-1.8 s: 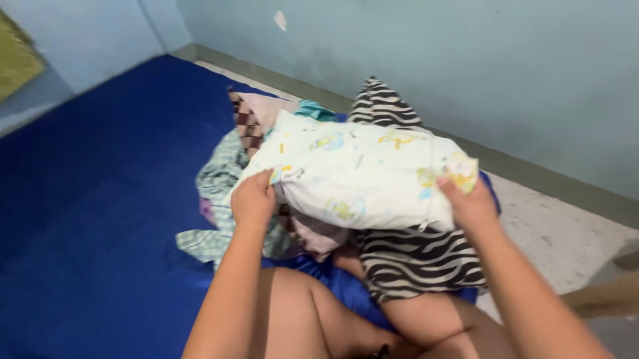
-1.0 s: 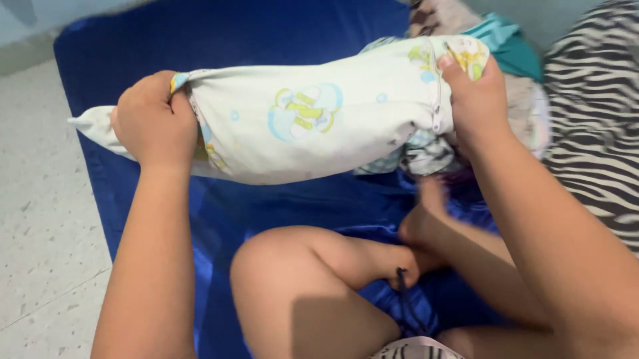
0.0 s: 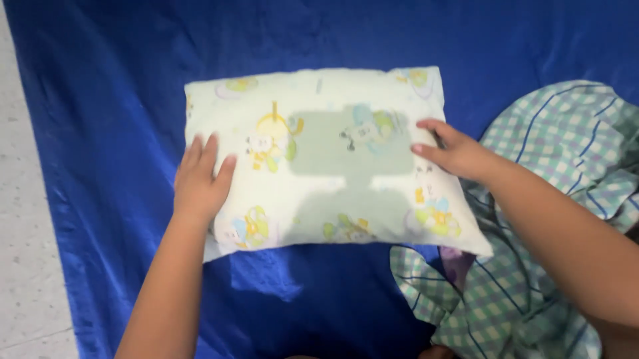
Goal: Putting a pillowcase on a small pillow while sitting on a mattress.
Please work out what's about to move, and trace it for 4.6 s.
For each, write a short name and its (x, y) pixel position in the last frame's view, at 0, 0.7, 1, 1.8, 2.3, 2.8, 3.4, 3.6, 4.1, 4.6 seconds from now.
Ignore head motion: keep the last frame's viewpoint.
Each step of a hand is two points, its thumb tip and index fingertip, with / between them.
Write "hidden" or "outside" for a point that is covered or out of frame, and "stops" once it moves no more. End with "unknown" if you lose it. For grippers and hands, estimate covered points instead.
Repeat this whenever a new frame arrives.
white cartoon-print pillow: (324, 162) (321, 196) (325, 218) (387, 134) (265, 82) (302, 74) outside outside stops
left hand: (233, 160)/(212, 136) (70, 282)/(103, 250) outside/(81, 338) (121, 299)/(158, 261) outside outside outside outside (4, 33)/(2, 13) outside
right hand: (417, 148)/(423, 128) (524, 134)/(495, 92) outside outside outside outside outside outside outside outside

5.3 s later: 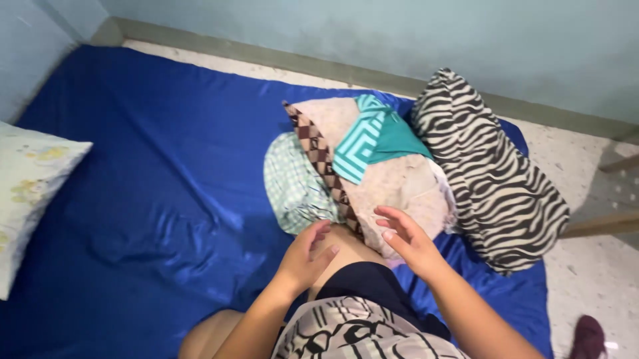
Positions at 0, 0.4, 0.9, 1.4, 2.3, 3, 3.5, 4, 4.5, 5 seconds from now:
teal patterned pillowcase: (377, 138) (377, 138) (377, 138) (377, 138) (431, 141) (361, 125) (343, 162) (408, 190) (343, 121) (364, 83)
pink floral pillow with brown checkered back: (374, 179) (374, 179) (374, 179) (374, 179) (411, 174) (443, 137) (388, 176) (418, 186) stops
left hand: (335, 248)/(327, 221) (354, 247)/(344, 223) (345, 244)/(341, 223) (315, 246)/(313, 225) (285, 238)/(271, 210) (344, 188)/(348, 165) (336, 225)/(336, 215) (322, 207)/(324, 186) (278, 191)/(275, 194) (238, 157)/(230, 141)
right hand: (387, 236)/(381, 210) (394, 212)/(387, 192) (377, 219)/(378, 201) (346, 158)/(358, 135) (467, 178)/(470, 182) (435, 213)/(436, 197) (368, 203)/(381, 180) (468, 212)/(456, 209) (419, 190)/(419, 191) (479, 145)/(484, 137)

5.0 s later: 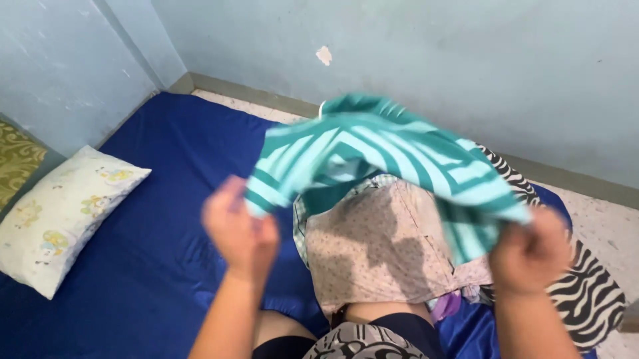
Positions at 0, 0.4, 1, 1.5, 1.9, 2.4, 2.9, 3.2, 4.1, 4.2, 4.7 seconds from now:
teal patterned pillowcase: (379, 150) (376, 213) (413, 273) (388, 170) (389, 218) (376, 271) (418, 172) (374, 239) (348, 185) (353, 182) (381, 255)
left hand: (263, 200)/(259, 186) (375, 280)/(375, 266) (340, 247)/(338, 224) (276, 196)/(277, 169) (278, 223)/(279, 205) (299, 305)/(306, 299) (299, 236)/(302, 226) (345, 272)/(339, 241) (257, 159)/(267, 160) (253, 158)/(263, 158) (314, 288)/(316, 280)
right hand: (494, 216)/(500, 209) (380, 287)/(376, 245) (557, 256)/(546, 248) (491, 248)/(486, 241) (502, 249)/(499, 251) (464, 312)/(462, 309) (496, 247)/(499, 237) (447, 268)/(437, 251) (452, 184)/(449, 174) (480, 163)/(478, 152) (452, 301)/(438, 296)

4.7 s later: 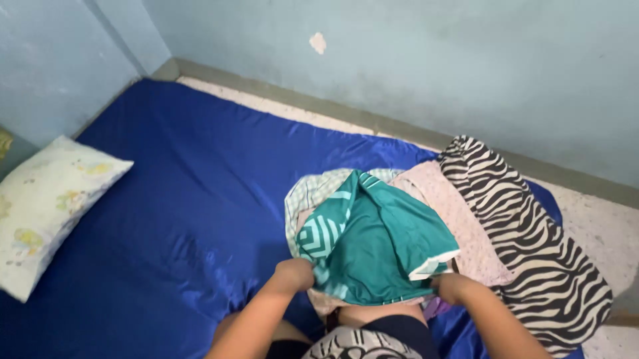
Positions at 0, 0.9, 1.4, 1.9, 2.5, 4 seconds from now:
teal patterned pillowcase: (374, 239) (405, 182) (377, 216) (378, 207) (380, 200) (345, 201)
pink floral pillow with brown checkered back: (449, 219) (449, 219) (449, 219) (448, 219) (497, 184) (447, 203)
left hand: (306, 273)/(308, 265) (299, 192)/(298, 187) (314, 260)/(309, 256) (313, 243)/(312, 242) (267, 200)/(278, 202) (361, 216)/(356, 211)
right hand: (444, 285)/(430, 279) (537, 194)/(542, 177) (440, 278)/(440, 264) (439, 238)/(441, 238) (480, 233)/(496, 233) (396, 228)/(397, 208)

